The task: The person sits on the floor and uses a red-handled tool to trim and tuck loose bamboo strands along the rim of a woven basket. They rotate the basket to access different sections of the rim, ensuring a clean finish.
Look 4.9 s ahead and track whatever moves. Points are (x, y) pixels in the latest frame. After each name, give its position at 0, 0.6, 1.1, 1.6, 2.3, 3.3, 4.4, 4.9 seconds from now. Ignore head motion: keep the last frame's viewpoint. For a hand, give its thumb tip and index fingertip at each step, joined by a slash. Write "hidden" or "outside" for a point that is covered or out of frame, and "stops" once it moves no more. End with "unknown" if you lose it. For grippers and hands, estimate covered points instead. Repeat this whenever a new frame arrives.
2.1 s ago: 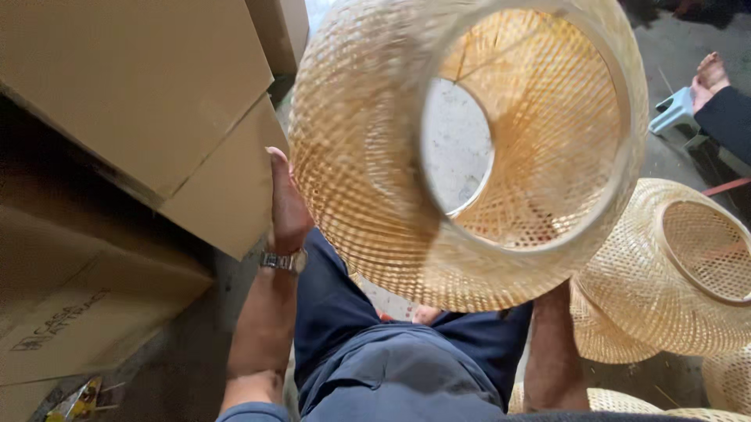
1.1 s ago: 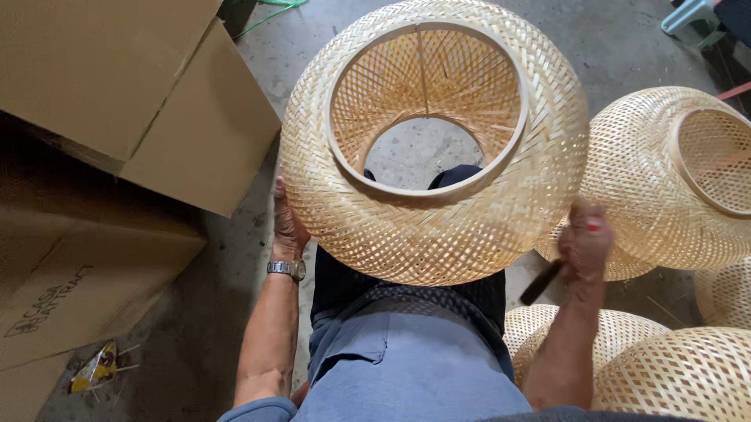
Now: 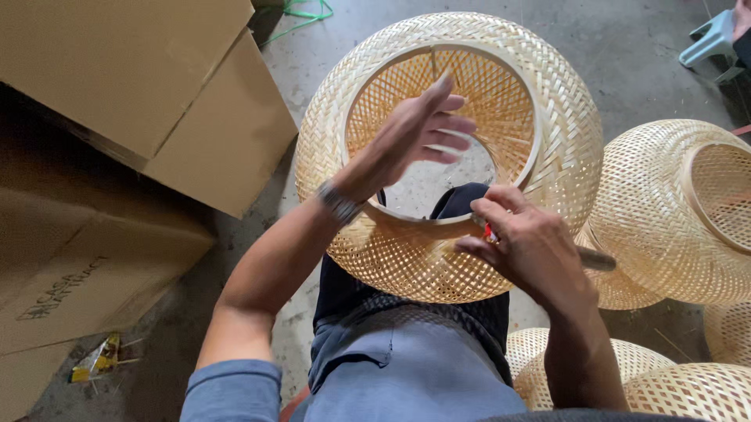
woven bamboo basket: (449, 157) (459, 133) (471, 124) (424, 164) (442, 177) (471, 158) (442, 157) (457, 163)
red-handled trimming tool: (546, 246) (546, 276) (520, 321) (535, 277) (569, 263) (552, 203) (527, 230) (531, 229)
left hand: (446, 84)/(459, 104) (488, 58)/(493, 59) (447, 105)/(458, 101) (427, 144)/(438, 146) (451, 180)/(458, 188) (428, 111)/(449, 101) (491, 174)/(498, 171) (505, 192)/(516, 169)
right hand: (457, 249)/(476, 207) (503, 257)/(510, 224) (547, 273)/(525, 265) (524, 231)/(539, 223) (543, 223)/(560, 220) (511, 167)/(524, 166) (490, 215)/(516, 205) (513, 217)/(527, 207)

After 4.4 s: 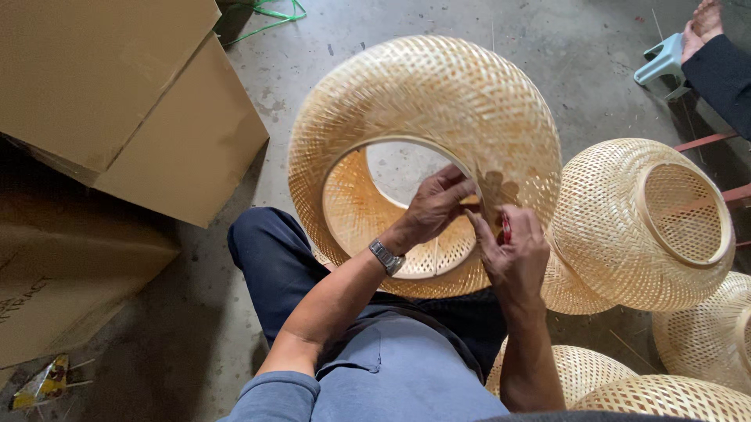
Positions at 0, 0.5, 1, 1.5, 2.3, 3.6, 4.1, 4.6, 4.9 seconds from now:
woven bamboo basket: (425, 165) (439, 172) (440, 170) (440, 173) (447, 172) (411, 155) (415, 158) (430, 173) (418, 155)
red-handled trimming tool: (507, 234) (510, 234) (515, 233) (512, 235) (524, 231) (585, 215) (579, 210) (617, 184) (550, 253)
left hand: (472, 182)/(477, 179) (486, 199)/(495, 177) (479, 171)/(496, 175) (490, 174)/(496, 177) (394, 167)/(403, 144) (454, 156)/(472, 141) (455, 159)/(473, 152) (454, 152)/(467, 153) (459, 175)/(463, 177)
right hand: (472, 221)/(496, 211) (493, 222)/(506, 212) (499, 225)/(509, 218) (496, 226)/(506, 219) (509, 222)/(515, 222) (495, 197)/(499, 142) (493, 189)/(478, 156) (600, 155)/(633, 124) (546, 182)/(549, 178)

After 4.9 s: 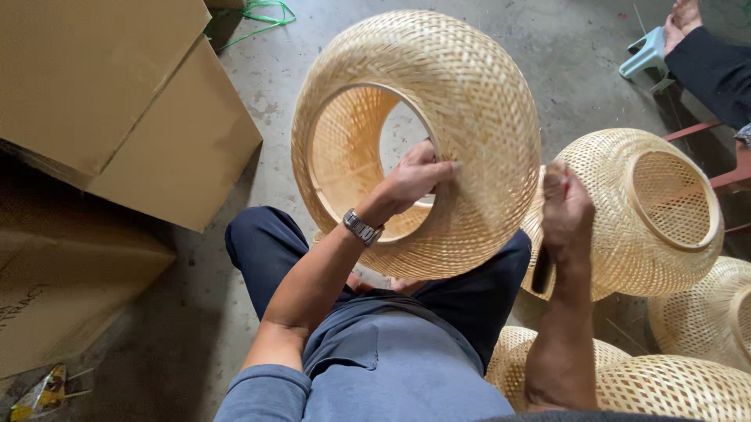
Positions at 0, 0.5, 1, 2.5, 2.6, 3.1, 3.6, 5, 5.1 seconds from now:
woven bamboo basket: (415, 145) (415, 166) (451, 175) (432, 145) (437, 145) (433, 150) (421, 148) (431, 156) (428, 154)
red-handled trimming tool: (549, 240) (540, 224) (531, 216) (605, 232) (604, 230) (588, 228) (602, 208) (600, 201) (599, 200)
left hand: (457, 165)/(461, 167) (459, 218)/(467, 208) (468, 246)/(482, 209) (471, 135)/(470, 91) (472, 134)/(473, 94) (463, 133)/(469, 103) (453, 139)/(456, 105) (456, 141)/(465, 108) (456, 142)/(464, 108)
right hand: (544, 169)/(547, 167) (495, 191)/(520, 176) (478, 189)/(497, 179) (506, 200)/(522, 141) (504, 202)/(518, 142) (494, 194)/(488, 162) (533, 152)/(532, 122) (497, 206)/(484, 148) (496, 201)/(483, 150)

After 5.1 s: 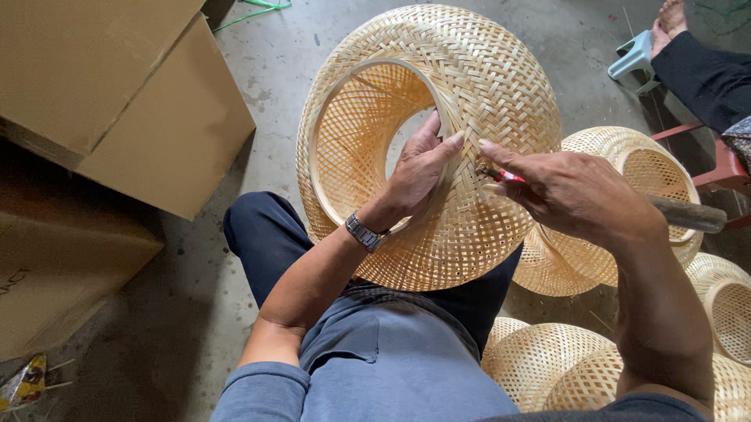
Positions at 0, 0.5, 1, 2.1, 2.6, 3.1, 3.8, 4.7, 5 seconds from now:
woven bamboo basket: (428, 148) (417, 151) (420, 156) (412, 151) (416, 146) (416, 150) (471, 174) (459, 133) (424, 137)
red-handled trimming tool: (598, 197) (583, 187) (595, 206) (574, 197) (574, 200) (588, 193) (547, 179) (596, 192) (563, 198)
left hand: (458, 137)/(466, 103) (446, 129)/(455, 97) (446, 135)/(456, 106) (445, 132)/(453, 103) (445, 132)/(454, 104) (440, 141)/(454, 133) (491, 207)/(505, 182) (469, 106)/(484, 100) (454, 115)/(470, 110)
right hand: (497, 197)/(484, 145) (488, 181)/(469, 158) (501, 190)/(496, 144) (486, 188)/(466, 159) (510, 160)/(507, 124) (527, 160)/(530, 125) (484, 149)/(494, 144) (546, 171)/(588, 145) (515, 180)/(550, 153)

